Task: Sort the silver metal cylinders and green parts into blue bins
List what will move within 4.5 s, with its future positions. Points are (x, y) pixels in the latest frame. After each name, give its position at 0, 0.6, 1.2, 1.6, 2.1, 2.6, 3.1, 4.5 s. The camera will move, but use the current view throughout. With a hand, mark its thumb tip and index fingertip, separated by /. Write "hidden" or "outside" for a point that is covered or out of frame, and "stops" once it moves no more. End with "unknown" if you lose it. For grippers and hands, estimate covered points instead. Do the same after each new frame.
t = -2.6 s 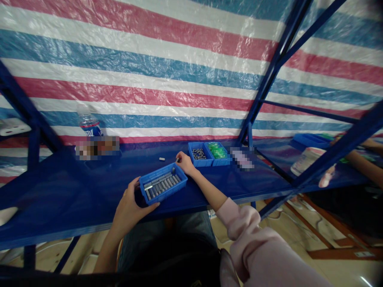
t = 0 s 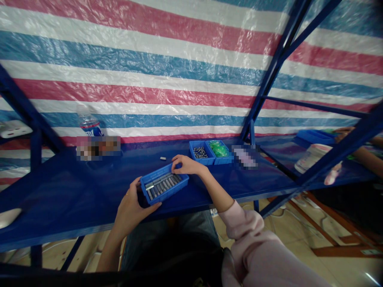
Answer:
blue bin for silver cylinders: (164, 185) (163, 187) (163, 188) (160, 181) (155, 178) stops
bunch of silver metal cylinders: (164, 187) (163, 190) (163, 191) (161, 183) (158, 180) stops
left hand: (158, 200)/(142, 177) (154, 205)/(141, 179) (155, 206)/(142, 180) (159, 197)/(138, 178) (158, 192)/(135, 178) (159, 193)/(137, 178) (159, 193)/(137, 177) (160, 196)/(137, 176)
right hand: (173, 173)/(172, 174) (174, 162)/(163, 158) (169, 163)/(167, 162) (167, 157)/(168, 154) (164, 162)/(164, 159) (165, 162)/(160, 156) (165, 164)/(166, 162) (166, 166)/(162, 162)

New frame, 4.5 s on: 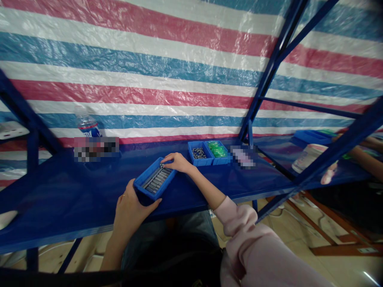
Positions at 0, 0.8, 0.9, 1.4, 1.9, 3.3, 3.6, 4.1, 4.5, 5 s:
blue bin for silver cylinders: (156, 179) (156, 179) (156, 179) (157, 179) (156, 179) (157, 179) (157, 180) (159, 175) (165, 170) (166, 170)
bunch of silver metal cylinders: (157, 181) (158, 182) (158, 181) (158, 181) (158, 182) (158, 181) (158, 181) (160, 177) (168, 171) (168, 170)
left hand: (159, 197)/(136, 177) (159, 197)/(137, 178) (158, 197)/(136, 178) (158, 197)/(136, 178) (158, 197)/(136, 178) (158, 197)/(136, 177) (159, 197)/(136, 178) (165, 192)/(146, 177) (172, 187)/(158, 173) (169, 188)/(169, 177)
right hand: (164, 166)/(160, 163) (170, 167)/(163, 164) (168, 167)/(163, 163) (167, 166)/(164, 164) (167, 169)/(165, 165) (167, 165)/(162, 163) (166, 165)/(164, 162) (203, 157)/(203, 158) (202, 157)/(202, 156) (199, 158)/(203, 159)

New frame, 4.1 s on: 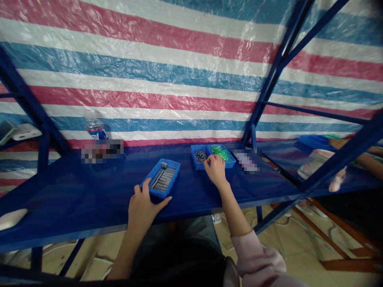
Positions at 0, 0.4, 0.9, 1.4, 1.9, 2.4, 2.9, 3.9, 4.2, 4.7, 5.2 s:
blue bin for silver cylinders: (162, 178) (169, 173) (169, 173) (171, 169) (171, 166) stops
blue bin of small metal parts: (201, 157) (201, 157) (201, 157) (197, 162) (193, 164) stops
blue bin of green parts: (222, 155) (222, 155) (221, 156) (219, 161) (215, 162) stops
bunch of silver metal cylinders: (163, 179) (171, 174) (171, 173) (173, 169) (172, 166) stops
left hand: (168, 194)/(149, 179) (174, 190)/(161, 175) (172, 191)/(172, 180) (180, 192)/(182, 174) (185, 184)/(184, 168) (184, 183)/(187, 173) (189, 183)/(187, 175) (187, 178)/(187, 174) (187, 179)/(187, 174) stops
right hand: (206, 160)/(206, 162) (205, 161)/(205, 159) (202, 162)/(205, 162) (193, 171)/(199, 167) (192, 181)/(196, 172) (197, 178)/(197, 174) stops

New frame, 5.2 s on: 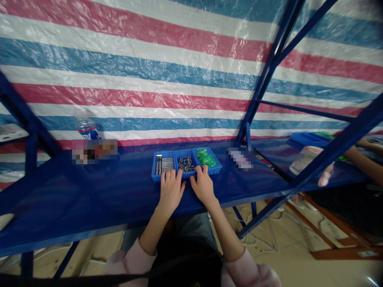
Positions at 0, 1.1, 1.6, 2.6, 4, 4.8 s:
blue bin for silver cylinders: (164, 165) (164, 165) (164, 165) (164, 165) (155, 169) (154, 166)
bunch of silver metal cylinders: (165, 165) (165, 165) (165, 165) (165, 165) (156, 169) (154, 167)
right hand: (194, 175)/(194, 172) (194, 176)/(194, 171) (194, 176)/(194, 171) (194, 176)/(194, 171) (154, 191)/(146, 178) (162, 173)/(165, 164)

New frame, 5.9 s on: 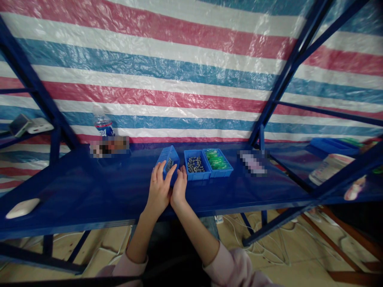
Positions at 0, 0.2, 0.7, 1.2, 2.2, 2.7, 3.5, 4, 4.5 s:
blue bin for silver cylinders: (168, 163) (167, 163) (165, 164) (165, 165) (167, 165) (170, 163) (153, 163) (149, 166) (149, 167)
left hand: (170, 181)/(175, 166) (170, 184)/(175, 167) (170, 180)/(171, 167) (173, 180)/(163, 163) (169, 178)/(159, 163) (171, 178)/(164, 162) (162, 174)/(138, 165) (158, 173)/(134, 168) (150, 174)/(136, 172)
right hand: (179, 171)/(181, 165) (178, 172)/(180, 165) (174, 170)/(175, 165) (173, 171)/(177, 166) (173, 172)/(176, 165) (175, 173)/(175, 165) (168, 175)/(163, 178) (162, 181)/(161, 193) (157, 183)/(157, 197)

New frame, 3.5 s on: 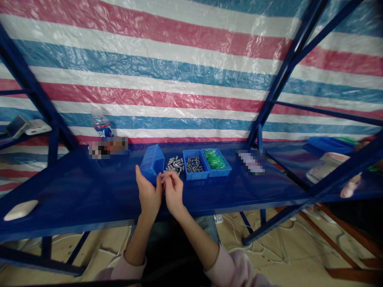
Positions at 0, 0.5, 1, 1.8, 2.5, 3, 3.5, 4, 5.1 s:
blue bin for silver cylinders: (152, 163) (148, 166) (148, 167) stops
left hand: (161, 175)/(137, 165) (157, 173)/(133, 168) (149, 174)/(134, 173) (145, 175)/(132, 174) (146, 176)/(131, 174) (168, 179)/(164, 168) (185, 191)/(187, 180) (183, 183)/(184, 170) (192, 179)/(190, 176)
right hand: (166, 175)/(162, 178) (161, 181)/(160, 193) (156, 183)/(156, 197) (157, 181)/(156, 196) (157, 183)/(155, 192) (196, 174)/(197, 168) (191, 174)/(192, 169) (192, 175)/(191, 170) (200, 171)/(210, 166)

